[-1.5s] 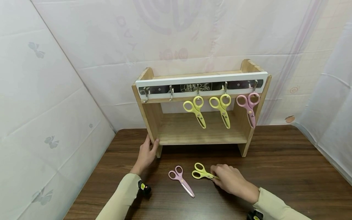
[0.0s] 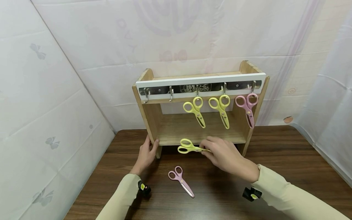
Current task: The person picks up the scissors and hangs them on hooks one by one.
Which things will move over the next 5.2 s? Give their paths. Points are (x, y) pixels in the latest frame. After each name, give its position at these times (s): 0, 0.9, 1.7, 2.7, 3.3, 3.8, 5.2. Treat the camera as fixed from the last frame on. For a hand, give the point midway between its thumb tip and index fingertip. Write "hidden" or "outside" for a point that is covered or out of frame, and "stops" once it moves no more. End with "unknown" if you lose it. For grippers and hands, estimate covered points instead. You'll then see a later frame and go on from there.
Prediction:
yellow scissors: (193, 148) (175, 119) (175, 113) stops
right hand: (198, 152) (178, 127) (176, 124) (174, 125) (174, 124) (174, 125) (177, 160)

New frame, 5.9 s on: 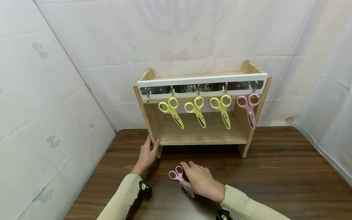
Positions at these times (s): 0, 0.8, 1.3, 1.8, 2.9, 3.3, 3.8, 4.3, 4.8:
pink scissors: (181, 180) (181, 180) (181, 180) (181, 180) (181, 179) (181, 179) (180, 176) (169, 153) (156, 133)
right hand: (176, 175) (178, 186) (181, 189) (181, 189) (183, 184) (182, 183) (182, 179) (173, 157) (160, 137)

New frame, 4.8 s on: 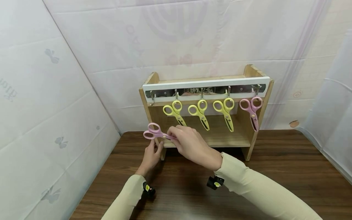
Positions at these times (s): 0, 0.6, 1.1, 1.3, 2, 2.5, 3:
pink scissors: (161, 134) (155, 117) stops
right hand: (164, 139) (154, 127) (157, 127) (158, 127) (157, 131) stops

